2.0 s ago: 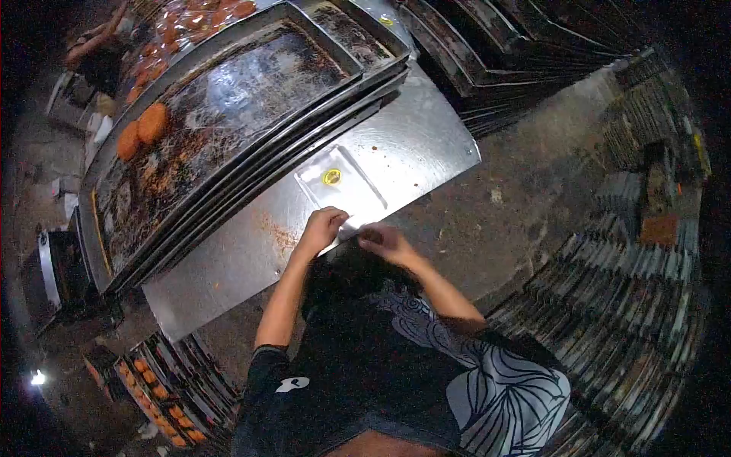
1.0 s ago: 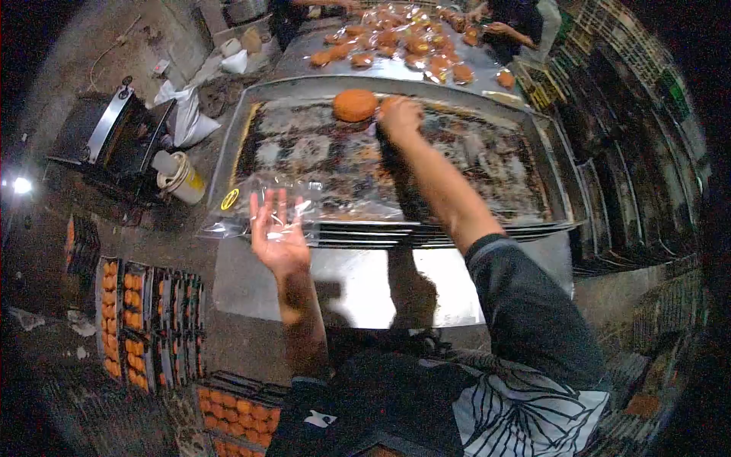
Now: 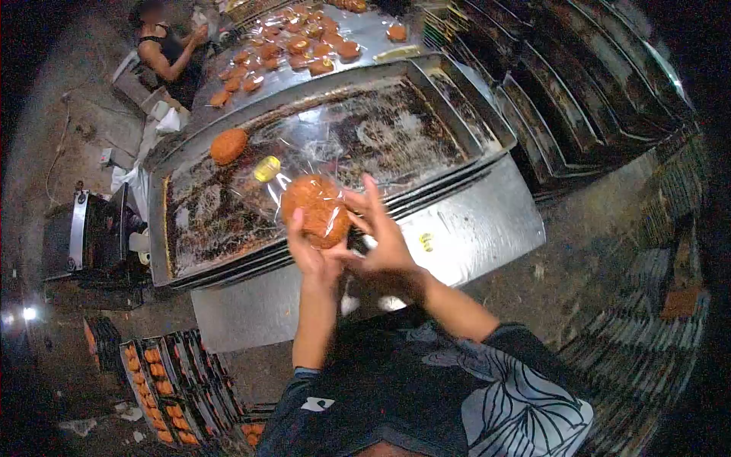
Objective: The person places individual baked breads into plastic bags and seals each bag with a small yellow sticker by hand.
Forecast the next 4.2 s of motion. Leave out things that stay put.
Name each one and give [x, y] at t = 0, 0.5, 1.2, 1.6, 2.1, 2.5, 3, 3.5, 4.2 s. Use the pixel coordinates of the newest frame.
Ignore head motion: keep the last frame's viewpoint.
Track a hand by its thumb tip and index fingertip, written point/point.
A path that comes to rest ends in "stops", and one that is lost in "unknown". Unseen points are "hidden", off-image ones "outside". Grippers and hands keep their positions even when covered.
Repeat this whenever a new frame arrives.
round baked bread: [314, 209] [324, 4] hidden hidden hidden hidden hidden hidden hidden
round baked bread: [228, 145] [228, 145] [228, 145] [228, 145] [228, 145] [181, 215] [245, 228] [249, 233] [247, 24]
clear plastic bag with yellow sticker: [297, 189] outside hidden hidden hidden hidden hidden hidden hidden
clear plastic bag with yellow sticker: hidden hidden [427, 248] [384, 254] [173, 255] [141, 298] [185, 234] [225, 226] [245, 23]
left hand: [294, 210]/[313, 189] [438, 277]/[438, 271] [436, 267]/[435, 264] [393, 264]/[392, 257] [167, 257]/[171, 251] [141, 303]/[140, 289] [210, 236]/[203, 214] [240, 252]/[253, 225] [277, 294]/[295, 287]
right hand: [334, 254]/[371, 175] [425, 214]/[424, 184] [441, 281]/[452, 281] [417, 269]/[415, 267] [203, 233]/[197, 205] [185, 237]/[164, 220] [252, 258]/[241, 206] [264, 255]/[275, 197] [323, 262]/[313, 273]

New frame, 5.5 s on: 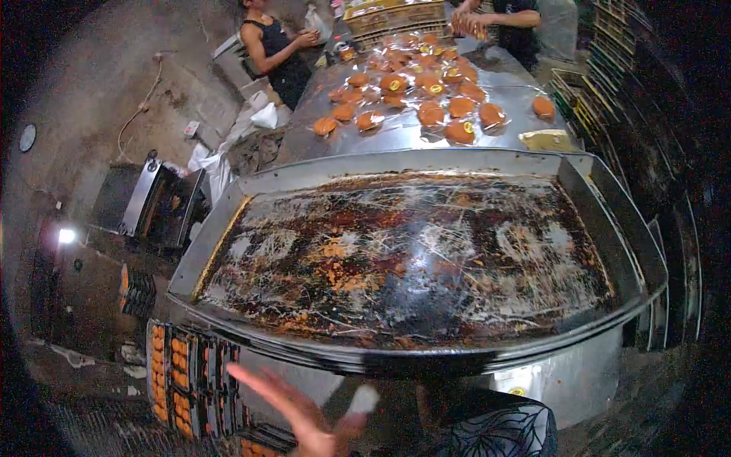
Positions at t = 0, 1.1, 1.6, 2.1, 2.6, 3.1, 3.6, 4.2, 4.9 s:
stack of worn metal baking trays: [411, 260] [461, 297] hidden hidden hidden hidden hidden hidden hidden
left hand: [366, 389]/[317, 343] outside outside unknown
right hand: [473, 337]/[464, 342] outside outside unknown

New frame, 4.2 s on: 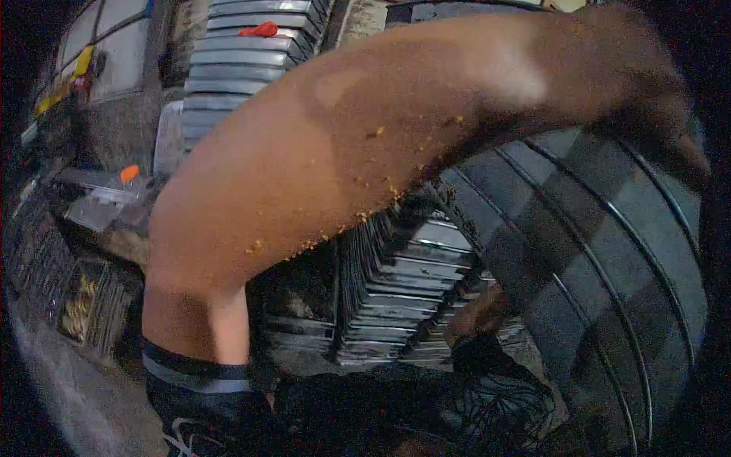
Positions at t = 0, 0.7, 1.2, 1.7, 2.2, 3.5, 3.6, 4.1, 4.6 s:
stack of worn metal baking trays: [588, 251] [499, 175] [463, 151] [452, 147] hidden hidden hidden hidden hidden
left hand: [671, 167]/[645, 74] [457, 104]/[461, 81] [383, 99]/[379, 103] [354, 114]/[372, 116] [573, 312]/[571, 320] [537, 349]/[532, 349] [531, 350]/[525, 351] [555, 336]/[551, 338] [574, 347]/[572, 349]
right hand: [496, 173]/[497, 171] [518, 315]/[530, 308] [527, 212]/[551, 208] [462, 158]/[476, 148] outside [535, 417]/[530, 419] [558, 417]/[556, 419] [599, 365]/[598, 368] [596, 362]/[595, 364]

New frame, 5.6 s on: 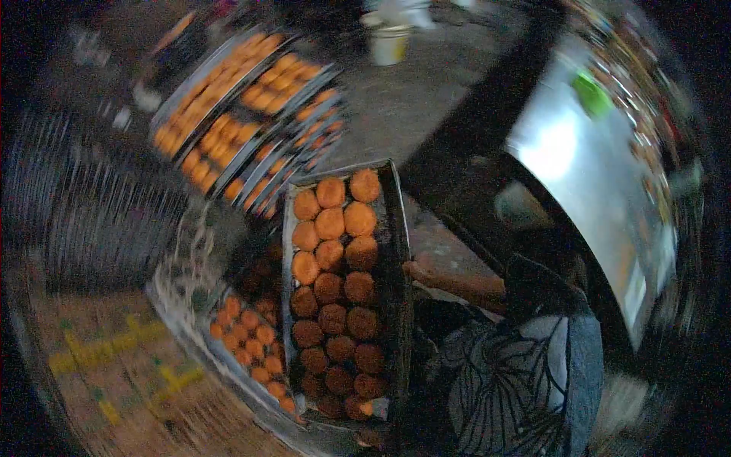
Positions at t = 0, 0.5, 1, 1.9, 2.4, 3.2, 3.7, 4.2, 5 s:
baking tray of round breads: [343, 297] [493, 205] [536, 192] [524, 169] [517, 165] stops
stack of clear plastic bags: [604, 239] [604, 239] [604, 239] [509, 264] [501, 242] [538, 268] [349, 150] [441, 226] [510, 230]
round baked bread: [364, 185] [587, 197] [618, 250] [591, 233] [585, 237] stops
round golden baked bread: [359, 287] [523, 216] [564, 215] [548, 182] [542, 182] stops
round baked bread: [361, 252] [548, 207] [585, 228] [565, 201] stops
left hand: [348, 396]/[346, 396] [380, 278]/[378, 278] [468, 204]/[471, 183] [471, 152]/[470, 134] [386, 167]/[374, 155] [282, 229]/[278, 233] [261, 225]/[261, 228] [274, 202]/[273, 204] [541, 213]/[544, 209]
right hand: [408, 267]/[411, 272] [551, 241]/[546, 244] [573, 245]/[569, 247] [538, 254]/[548, 268] [528, 248]/[536, 261] [550, 264]/[558, 260] [363, 173]/[366, 160] [426, 225]/[431, 215] [521, 236]/[534, 246]

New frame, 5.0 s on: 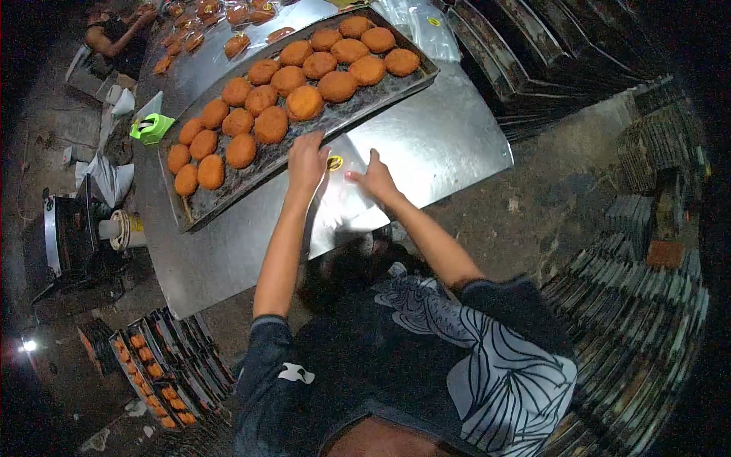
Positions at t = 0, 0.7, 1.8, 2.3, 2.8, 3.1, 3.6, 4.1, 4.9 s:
round baked bread: [401, 62] [401, 62] [401, 62] [375, 94] [251, 164] [241, 162] [220, 4] hidden hidden
round golden baked bread: [304, 103] [304, 103] [304, 103] [304, 103] [304, 103] [304, 103] [304, 103] [304, 103] [274, 130]
clear plastic bag with yellow sticker: hidden [347, 171] [356, 95] [229, 201] [219, 176] [222, 155] outside hidden hidden
clear plastic bag with yellow sticker: hidden hidden hidden hidden hidden hidden hidden [334, 180] [207, 201]
left hand: [326, 145]/[323, 137] [348, 194]/[346, 176] [340, 134]/[337, 128] [216, 207]/[221, 200] [226, 177]/[221, 164] [240, 168]/[249, 148] [346, 220]/[341, 209] [350, 193]/[349, 192] [204, 198]/[208, 189]
right hand: [350, 176]/[374, 154] [374, 130]/[372, 112] [403, 105]/[368, 95] [370, 107]/[371, 85] [269, 176]/[237, 125] [250, 186]/[251, 120] [233, 67]/[235, 49] [353, 198]/[365, 193] [271, 142]/[246, 122]

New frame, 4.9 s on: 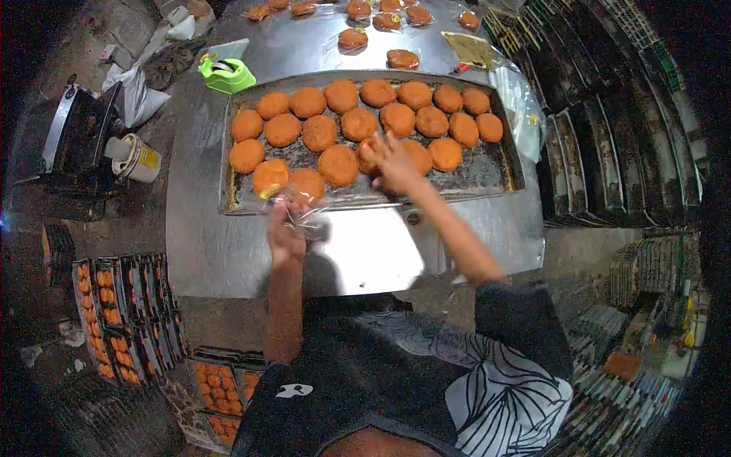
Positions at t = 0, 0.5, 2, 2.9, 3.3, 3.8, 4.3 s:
round golden baked bread: [372, 158] [326, 191] hidden hidden hidden hidden hidden
round baked bread: [413, 158] [413, 158] [413, 158] [392, 192] [340, 188] [410, 1] hidden
clear plastic bag with yellow sticker: [288, 206] [291, 172] hidden hidden hidden hidden hidden
clear plastic bag with yellow sticker: hidden hidden [424, 189] [355, 179] [355, 186] [429, 3] hidden
left hand: [288, 202]/[293, 192] [297, 194]/[293, 172] [403, 210]/[403, 204] [382, 204]/[372, 182] [381, 213]/[398, 212] [418, 264]/[415, 265] [442, 262]/[443, 257]
right hand: [377, 176]/[366, 145] [343, 214]/[349, 172] [448, 202]/[431, 187] [397, 204]/[430, 176] [395, 228]/[397, 203] [418, 285]/[415, 281] [429, 225]/[415, 227]

